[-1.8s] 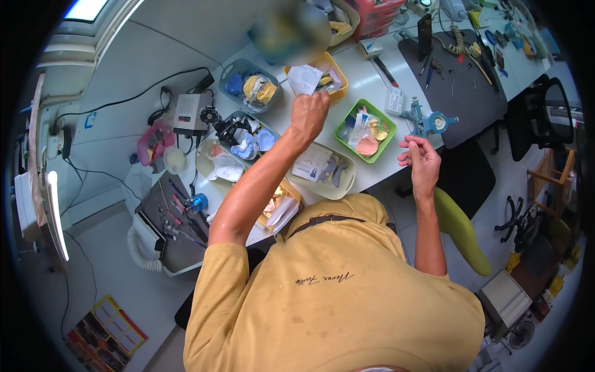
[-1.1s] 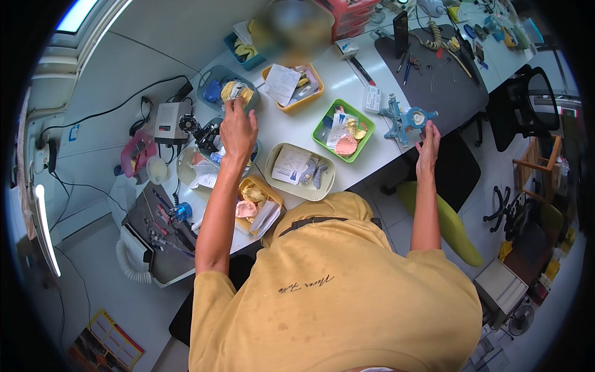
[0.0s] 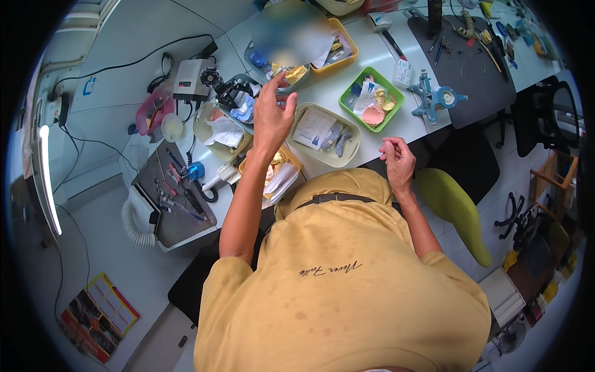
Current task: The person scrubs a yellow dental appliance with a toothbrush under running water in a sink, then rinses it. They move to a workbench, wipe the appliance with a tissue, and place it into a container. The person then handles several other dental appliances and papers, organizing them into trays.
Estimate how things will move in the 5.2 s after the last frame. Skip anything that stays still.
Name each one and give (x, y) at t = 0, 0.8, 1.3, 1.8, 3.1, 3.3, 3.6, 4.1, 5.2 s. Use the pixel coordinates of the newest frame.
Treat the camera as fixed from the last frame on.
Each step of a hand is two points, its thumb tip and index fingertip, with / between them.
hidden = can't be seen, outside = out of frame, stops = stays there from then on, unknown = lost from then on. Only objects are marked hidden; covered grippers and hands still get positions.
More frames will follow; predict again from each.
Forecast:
yellow dental arch model: (278, 159) (278, 159) (278, 159) (278, 159) (278, 151) (277, 150) (267, 154) (218, 186) (197, 223)
gray dental model: (332, 138) (330, 143) (258, 219) (327, 147) (279, 161) stops
left hand: (293, 95)/(282, 75) (233, 183)/(229, 167) (278, 214)/(269, 179) (204, 190)/(195, 175) (246, 195)/(241, 181) (253, 183)/(248, 169) (247, 176)/(245, 162) (216, 189)/(213, 174) (192, 225)/(190, 207)
right hand: (388, 142)/(386, 140) (335, 135)/(337, 133) (291, 208)/(290, 192) (336, 139)/(342, 134) (293, 157)/(287, 146) (290, 156)/(286, 147) (278, 158)/(277, 153) (233, 189)/(230, 179) (215, 225)/(214, 187)

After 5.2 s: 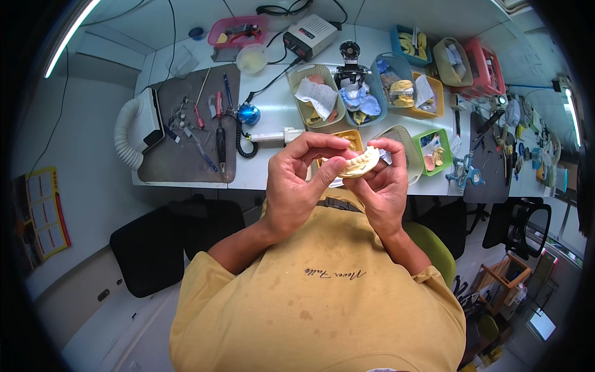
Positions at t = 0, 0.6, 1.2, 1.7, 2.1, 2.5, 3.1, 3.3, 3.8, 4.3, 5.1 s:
left hand: (345, 163)/(344, 143) (346, 166)/(346, 148) (346, 170)/(349, 154) (344, 172)/(352, 163) (344, 173)/(345, 152) (341, 170)/(343, 152) (342, 171)/(340, 151) (342, 171)/(341, 152) (345, 174)/(346, 163) (345, 178)/(344, 164) (312, 165)/(307, 140)
right hand: (345, 178)/(370, 142) (346, 182)/(371, 146) (347, 187)/(376, 147) (347, 189)/(378, 145) (350, 186)/(372, 142) (354, 182)/(367, 140) (359, 178)/(356, 142) (359, 176)/(356, 142) (360, 177)/(356, 146) (349, 181)/(366, 138) (368, 161)/(370, 144)

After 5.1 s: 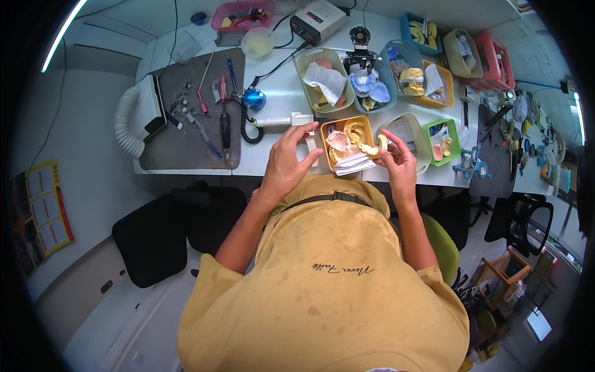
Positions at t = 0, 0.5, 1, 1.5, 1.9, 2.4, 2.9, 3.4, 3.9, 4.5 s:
yellow dental arch model: (374, 148) (360, 134) stops
yellow-orange plastic tray: (437, 86) (437, 86) (437, 86) (437, 86) (437, 86) (437, 86) (437, 86) (437, 86) (429, 82) (458, 98)
left hand: (321, 151)/(317, 125) (297, 173)/(293, 156) (283, 199)/(279, 196) (267, 207)/(266, 200) (252, 223)/(259, 231) (245, 201)/(257, 210) (264, 187)/(276, 196) (361, 129)/(358, 121) (399, 94)/(400, 62) (401, 95)/(408, 67)
right hand: (378, 148)/(380, 132) (365, 140)/(364, 127) (364, 137)/(365, 127) (326, 93)/(329, 70) (322, 161)/(320, 148) (368, 236)/(366, 236) (353, 243)/(342, 243) (441, 184)/(438, 180) (440, 97)/(440, 96) (467, 106)/(470, 103)

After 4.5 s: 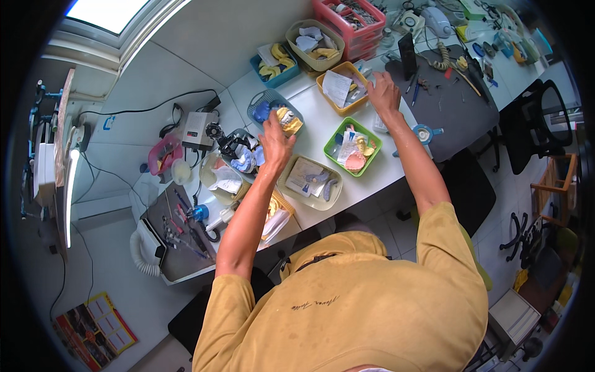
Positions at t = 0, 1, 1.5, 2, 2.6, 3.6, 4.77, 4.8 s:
white paper slip: (337, 87) (389, 55) (344, 85) (353, 81) stops
yellow-orange plastic tray: (345, 88) (345, 84) (345, 84) (345, 84) (347, 86) (364, 81) stops
gray-blue basket with yellow dental casts: (276, 114) (298, 115) stops
small white box: (363, 68) (363, 68) (363, 68) (362, 67) (376, 77) (389, 72) hidden hidden
left hand: (291, 136)/(274, 110) (318, 141)/(295, 121) (317, 140)/(293, 121) (351, 127)/(343, 100) (352, 116)/(350, 101) (303, 195)/(303, 189) (256, 266)/(271, 263) (256, 269)/(270, 267)
right hand: (368, 83)/(369, 76) (403, 69)/(406, 67) (360, 92)/(367, 93) (362, 74)/(370, 69) (389, 93)/(376, 68) (366, 166)/(381, 150) (328, 239)/(329, 235) (336, 240)/(337, 236)

